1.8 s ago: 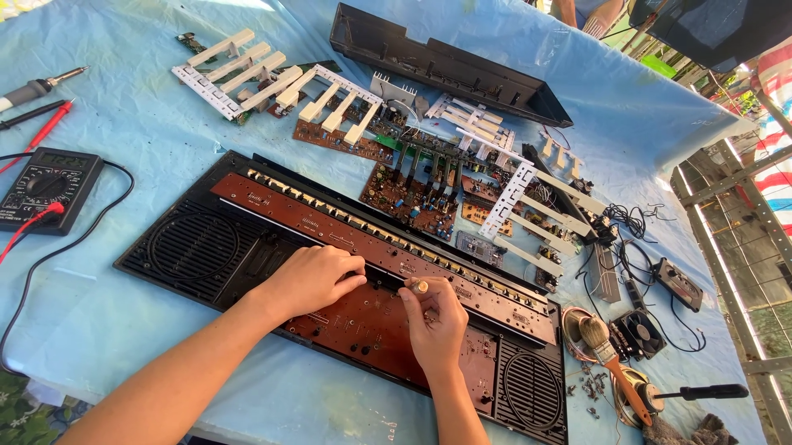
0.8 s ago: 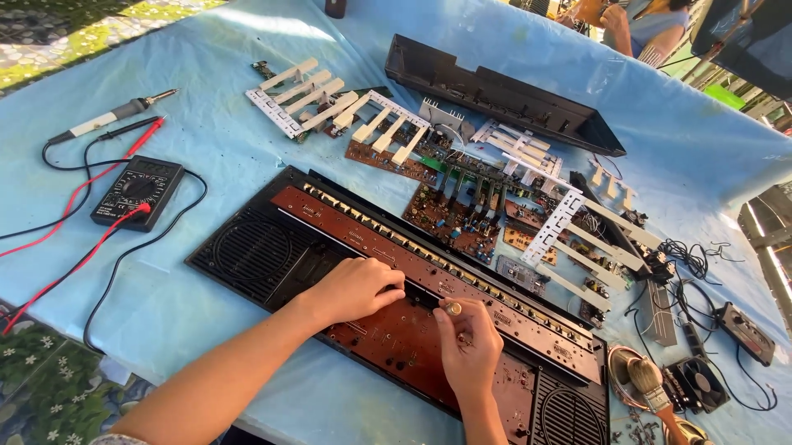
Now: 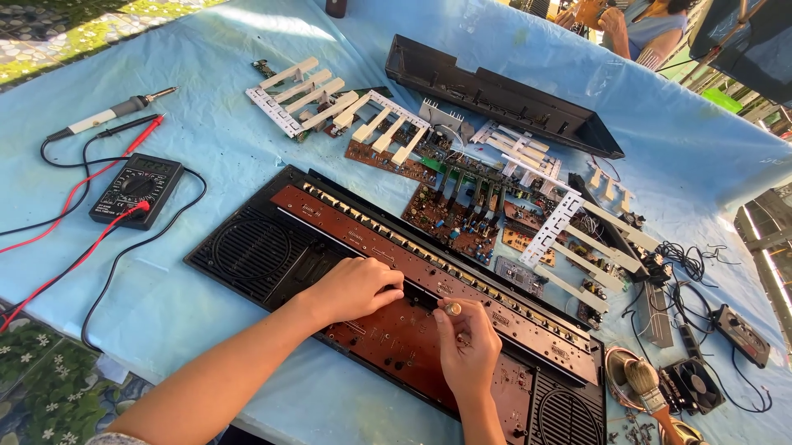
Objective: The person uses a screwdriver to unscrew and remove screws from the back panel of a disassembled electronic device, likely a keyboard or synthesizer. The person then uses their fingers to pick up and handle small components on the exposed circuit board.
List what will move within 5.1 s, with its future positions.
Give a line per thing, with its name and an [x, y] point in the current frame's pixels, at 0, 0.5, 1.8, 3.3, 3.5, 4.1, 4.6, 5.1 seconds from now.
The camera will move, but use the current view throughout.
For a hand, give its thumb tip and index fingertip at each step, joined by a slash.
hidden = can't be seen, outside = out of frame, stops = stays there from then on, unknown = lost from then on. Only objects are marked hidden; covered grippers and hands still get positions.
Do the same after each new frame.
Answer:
small clear-handled screwdriver with gold cap: [450, 308] [455, 307] [472, 307] [516, 316] [517, 316] [515, 319] [506, 317] [506, 315]
right hand: [441, 313]/[442, 311] [446, 313]/[444, 307] [457, 310]/[465, 304] [518, 307]/[544, 294] [520, 307]/[544, 293] [509, 312]/[529, 294] [497, 317]/[511, 297] [499, 310]/[514, 288]

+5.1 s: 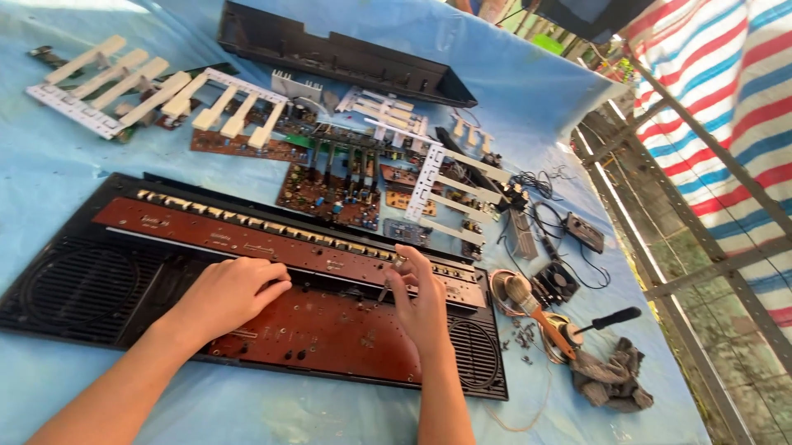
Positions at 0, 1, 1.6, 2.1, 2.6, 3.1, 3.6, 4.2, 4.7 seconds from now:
right hand: [388, 270]/[396, 246] [392, 269]/[409, 246] [394, 271]/[408, 249] [403, 268]/[417, 251] [401, 268]/[408, 248] [409, 267]/[403, 249] [381, 271]/[391, 271] [394, 269]/[395, 267] [399, 267]/[404, 262]

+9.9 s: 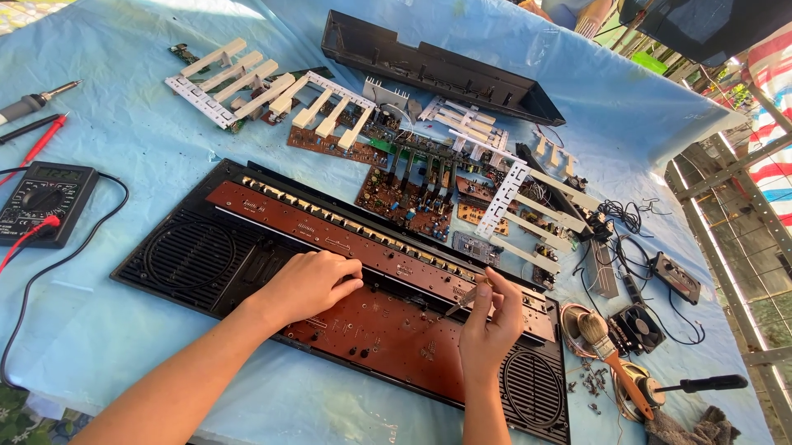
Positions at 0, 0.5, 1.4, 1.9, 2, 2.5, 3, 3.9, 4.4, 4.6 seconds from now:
small clear-handled screwdriver with gold cap: [470, 295] [472, 296] [470, 295] [468, 294] [470, 294] [474, 304] [476, 308] [477, 306] [474, 307] [472, 312]
right hand: [487, 287]/[488, 273] [487, 288]/[489, 273] [474, 286]/[481, 280] [474, 286]/[472, 275] [474, 285]/[481, 270] [482, 304]/[497, 301] [485, 305]/[496, 312] [487, 313]/[483, 304] [471, 309]/[501, 311] [475, 307]/[489, 303]

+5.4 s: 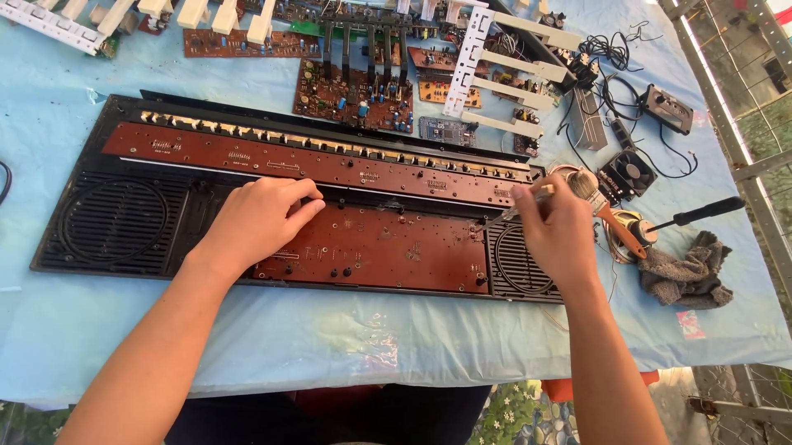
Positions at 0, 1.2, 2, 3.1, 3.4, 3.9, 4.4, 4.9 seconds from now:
small clear-handled screwdriver with gold cap: [528, 199] [501, 267] [500, 268] [497, 268] [502, 268] [501, 268] [506, 262] [495, 273]
right hand: [515, 188]/[524, 202] [491, 264]/[508, 272] [495, 265]/[509, 275] [493, 265]/[503, 276] [498, 263]/[509, 281] [494, 263]/[505, 275] [498, 257]/[508, 274] [488, 267]/[496, 281]

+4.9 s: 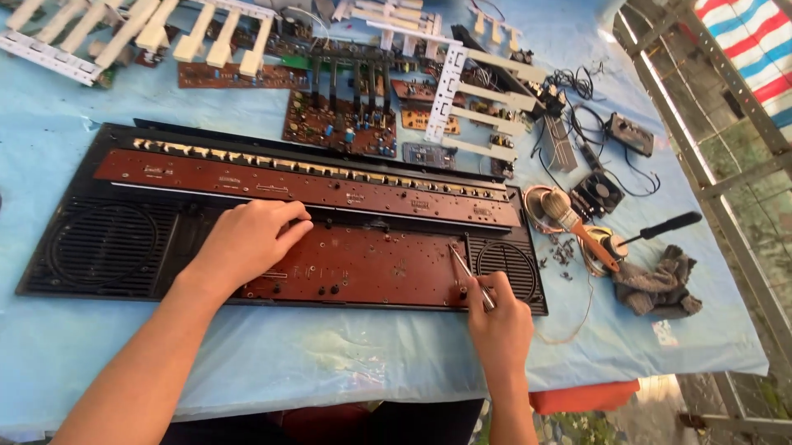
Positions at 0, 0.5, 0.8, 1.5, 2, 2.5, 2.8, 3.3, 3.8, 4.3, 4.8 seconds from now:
small clear-handled screwdriver with gold cap: [478, 287] [486, 273] [494, 270] [470, 251] stops
right hand: [471, 281]/[479, 295] [477, 272]/[486, 279] [482, 268]/[492, 271] [463, 256]/[461, 248] [464, 258]/[465, 256] [462, 258]/[459, 255] [462, 258]/[467, 260] [462, 258]/[467, 258] stops

